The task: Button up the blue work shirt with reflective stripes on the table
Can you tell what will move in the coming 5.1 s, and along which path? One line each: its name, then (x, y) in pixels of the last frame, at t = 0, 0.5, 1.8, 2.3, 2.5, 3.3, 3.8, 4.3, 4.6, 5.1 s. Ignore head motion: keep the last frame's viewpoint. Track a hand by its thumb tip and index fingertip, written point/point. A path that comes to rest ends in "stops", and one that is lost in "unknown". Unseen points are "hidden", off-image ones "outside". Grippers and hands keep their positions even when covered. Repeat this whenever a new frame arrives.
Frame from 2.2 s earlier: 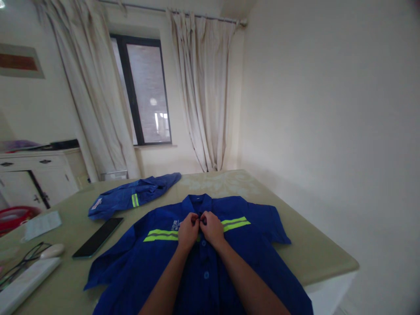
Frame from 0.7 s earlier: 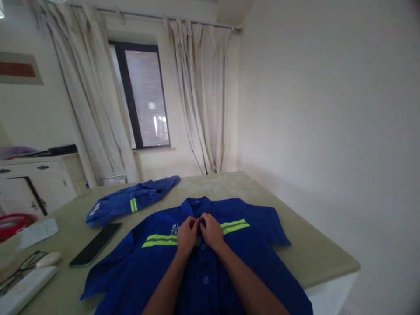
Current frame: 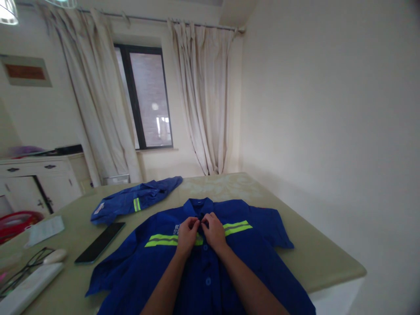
blue work shirt with reflective stripes: (204, 255) (204, 256) (205, 254) (209, 241) (209, 236) (206, 244) (209, 244) (204, 246) (206, 244) (198, 246)
left hand: (199, 220)/(199, 221) (198, 220)/(200, 221) (197, 219)/(199, 214) (203, 236)/(205, 224) (211, 253)/(210, 235) (132, 217)/(132, 217) (184, 221)/(180, 214) (196, 226)/(194, 214) (208, 230)/(205, 217) (179, 243)/(177, 227)
right hand: (203, 223)/(202, 223) (204, 221)/(202, 223) (207, 219)/(203, 217) (207, 217)/(208, 209) (205, 212)/(205, 207) (201, 228)/(203, 216) (210, 216)/(210, 211) (261, 210)/(263, 206) (247, 195)/(243, 184) (222, 216)/(223, 207)

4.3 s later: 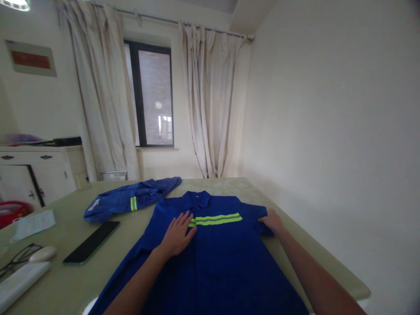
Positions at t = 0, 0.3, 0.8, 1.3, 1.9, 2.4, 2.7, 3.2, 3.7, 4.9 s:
blue work shirt with reflective stripes: (200, 251) (204, 250) (195, 251) (198, 244) (202, 230) (203, 239) (204, 261) (197, 230) (192, 239) (195, 237)
left hand: (194, 230)/(192, 217) (206, 235)/(204, 221) (175, 246)/(174, 230) (172, 256)/(173, 237) (171, 237)/(174, 234) unknown
right hand: (261, 218)/(263, 214) (248, 201)/(244, 189) (221, 221)/(223, 211) (210, 277)/(206, 246) (220, 237)/(218, 226) outside/(249, 304) unknown

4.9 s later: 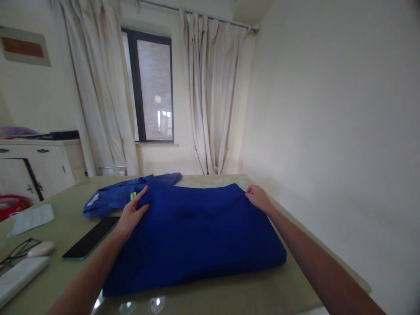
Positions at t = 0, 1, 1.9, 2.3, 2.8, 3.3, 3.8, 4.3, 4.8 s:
blue work shirt with reflective stripes: (197, 233) (188, 234) (213, 236) (221, 217) (232, 235) (221, 239) (219, 249) (226, 247) (218, 218)
right hand: (247, 194)/(245, 195) (186, 219)/(187, 210) (216, 200)/(209, 204) (224, 198)/(224, 190) (248, 213)/(252, 202) (243, 214)/(250, 201) (238, 213)/(243, 204) (252, 212)/(260, 203) (196, 234)/(195, 223)

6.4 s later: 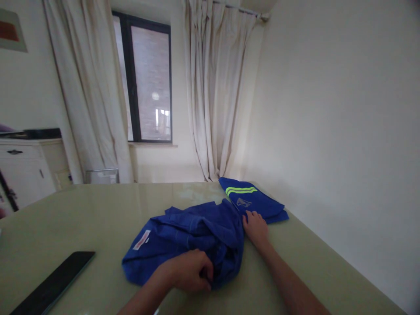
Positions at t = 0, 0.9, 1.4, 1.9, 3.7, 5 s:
blue work shirt with reflective stripes and white collar label: (190, 238) (206, 241) (202, 265) (200, 272) (195, 242) (202, 244)
left hand: (206, 288)/(210, 285) (162, 202)/(163, 207) (174, 230)/(175, 220) (170, 232)/(166, 227) (173, 232)/(181, 221) unknown
right hand: (245, 215)/(246, 213) (216, 222)/(215, 213) (216, 247)/(216, 248) (194, 261)/(195, 226) (210, 241)/(213, 221) (211, 239)/(205, 219)

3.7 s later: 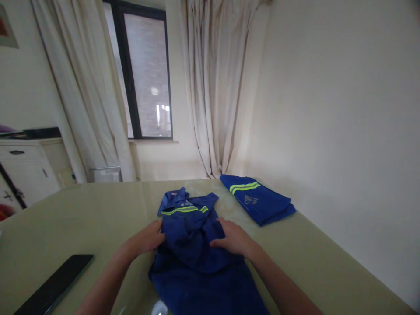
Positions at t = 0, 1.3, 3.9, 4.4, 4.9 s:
blue work shirt with reflective stripes and white collar label: (195, 248) (202, 250) (191, 238) (194, 239) (204, 238)
right hand: (212, 244)/(215, 221) (213, 241)/(206, 220) (203, 202)/(212, 194) (226, 185)/(226, 182) (257, 238)/(253, 231)

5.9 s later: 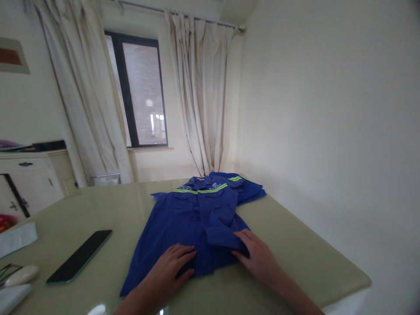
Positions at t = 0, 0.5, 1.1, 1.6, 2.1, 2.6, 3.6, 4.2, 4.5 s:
blue work shirt with reflective stripes and white collar label: (194, 223) (194, 214) (196, 219) stops
left hand: (192, 270)/(199, 254) (197, 233)/(201, 231) (199, 236)/(200, 240) (202, 239)/(204, 243) (202, 238)/(202, 239) (203, 240)/(204, 238) (199, 232)/(201, 236) (199, 235)/(200, 233) (199, 236)/(202, 232)
right hand: (238, 250)/(232, 234) (210, 216)/(209, 211) (211, 222)/(210, 217) (204, 234)/(200, 231) (203, 232)/(202, 232) (207, 227)/(206, 229) (206, 236)/(202, 234) (205, 234)/(203, 234) (206, 232)/(204, 231)

